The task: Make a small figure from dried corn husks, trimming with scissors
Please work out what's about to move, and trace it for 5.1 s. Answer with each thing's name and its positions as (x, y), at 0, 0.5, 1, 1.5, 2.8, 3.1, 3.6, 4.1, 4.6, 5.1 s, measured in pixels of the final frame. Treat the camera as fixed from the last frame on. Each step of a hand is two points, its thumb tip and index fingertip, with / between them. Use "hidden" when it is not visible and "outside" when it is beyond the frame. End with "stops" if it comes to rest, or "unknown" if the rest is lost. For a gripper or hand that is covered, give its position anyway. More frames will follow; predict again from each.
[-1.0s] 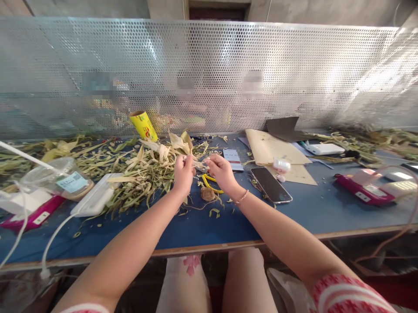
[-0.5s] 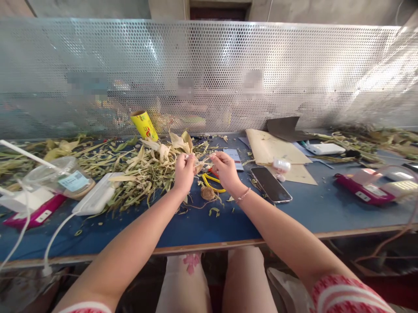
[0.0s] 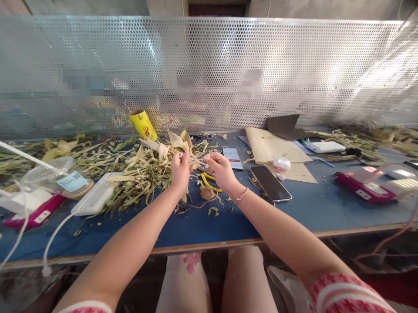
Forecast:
small woven corn husk piece: (194, 163) (194, 162) (195, 161) (203, 158) (206, 171) (202, 167) (198, 167) (197, 165) (196, 164) (197, 171)
left hand: (189, 151)/(185, 160) (189, 149)/(184, 160) (191, 151)/(191, 156) (197, 157)/(201, 153) (209, 167)/(203, 173) (206, 160)/(200, 168) (201, 155)/(195, 166) (189, 149)/(194, 163) (191, 152)/(194, 158) (198, 157)/(197, 164)
right hand: (205, 157)/(207, 160) (207, 155)/(209, 159) (209, 154)/(215, 160) (212, 156)/(220, 160) (206, 158)/(210, 162) (210, 154)/(210, 152) (201, 171)/(196, 165) (212, 163)/(208, 153) (204, 165)/(202, 167) (204, 170)/(194, 165)

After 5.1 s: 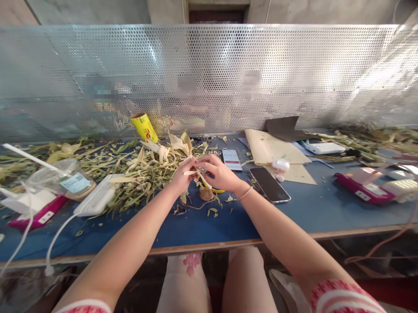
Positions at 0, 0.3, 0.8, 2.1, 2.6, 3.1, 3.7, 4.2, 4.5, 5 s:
small woven corn husk piece: (197, 172) (199, 167) (204, 165) (202, 165) (202, 164) (201, 163) (200, 165) (200, 163) stops
left hand: (197, 158)/(196, 165) (195, 157)/(196, 159) (206, 167)/(208, 161) (206, 164)/(203, 164) (204, 163)/(203, 163) (203, 163)/(202, 166) (202, 162)/(198, 166) (201, 162)/(197, 165) (202, 163)/(200, 166) (208, 167)/(204, 168)
right hand: (204, 171)/(194, 166) (205, 166)/(198, 165) (208, 162)/(206, 161) (205, 169)/(201, 159) (207, 161)/(208, 164) (207, 159)/(209, 162) (208, 164)/(205, 163) (203, 168)/(200, 164) (205, 163)/(204, 165) (206, 161)/(206, 162)

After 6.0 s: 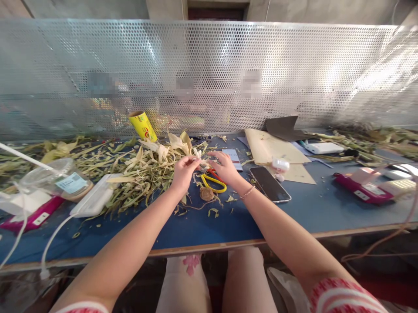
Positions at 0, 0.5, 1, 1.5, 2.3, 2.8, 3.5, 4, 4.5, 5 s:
left hand: (201, 160)/(199, 161) (203, 163)/(199, 166) (210, 170)/(207, 172) (205, 162)/(205, 169) (200, 159)/(202, 168) (205, 163)/(204, 163) (202, 162)/(202, 163) (202, 161)/(202, 164) (203, 161)/(203, 166) (205, 163)/(206, 165)

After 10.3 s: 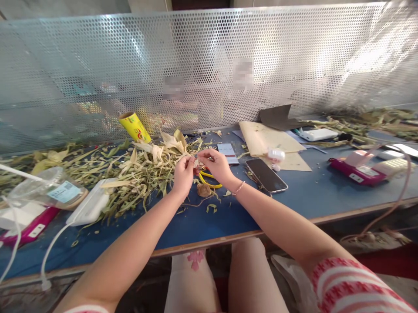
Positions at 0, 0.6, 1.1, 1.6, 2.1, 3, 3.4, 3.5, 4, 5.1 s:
small woven corn husk piece: (196, 163) (193, 162) (193, 161) (195, 161) (192, 163) (193, 163) (190, 161) (189, 162) (187, 160) (191, 163)
left hand: (196, 157)/(195, 163) (190, 155)/(190, 162) (188, 155)/(187, 162) (194, 158)/(193, 162) (186, 154)/(186, 161) (186, 153)/(185, 161) (183, 153)/(182, 160) (182, 153)/(182, 160) (180, 153)/(182, 160) (192, 158)/(190, 165)
right hand: (200, 159)/(197, 158) (196, 160)/(196, 156) (200, 154)/(201, 162) (199, 157)/(201, 161) (195, 160)/(199, 164) (201, 153)/(204, 158) (230, 151)/(225, 145) (232, 151)/(227, 146) (193, 151)/(196, 165) (194, 161)/(192, 165)

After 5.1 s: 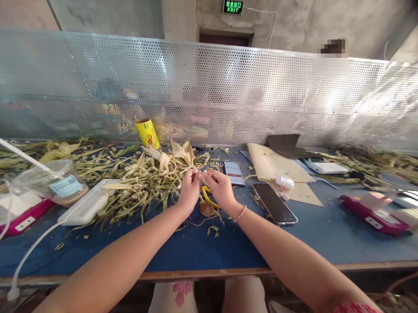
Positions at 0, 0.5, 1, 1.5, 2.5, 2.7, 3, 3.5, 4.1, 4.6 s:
small woven corn husk piece: (199, 176) (203, 173) (203, 172) (201, 174) (208, 173) (210, 177) (213, 181) (201, 177) (202, 175) (207, 174)
left hand: (201, 171)/(198, 178) (204, 170)/(199, 175) (199, 169)/(196, 174) (195, 166)/(192, 174) (206, 172)/(208, 174) (209, 175)/(211, 176) (213, 176)/(212, 182) (202, 168)/(199, 173) (200, 166)/(199, 171) (209, 175)/(210, 171)
right hand: (203, 175)/(201, 178) (209, 168)/(208, 172) (208, 169)/(207, 172) (205, 169)/(204, 172) (212, 170)/(215, 174) (213, 171)/(214, 174) (213, 173)/(215, 176) (221, 166)/(216, 164) (206, 180)/(202, 176) (212, 174)/(211, 175)

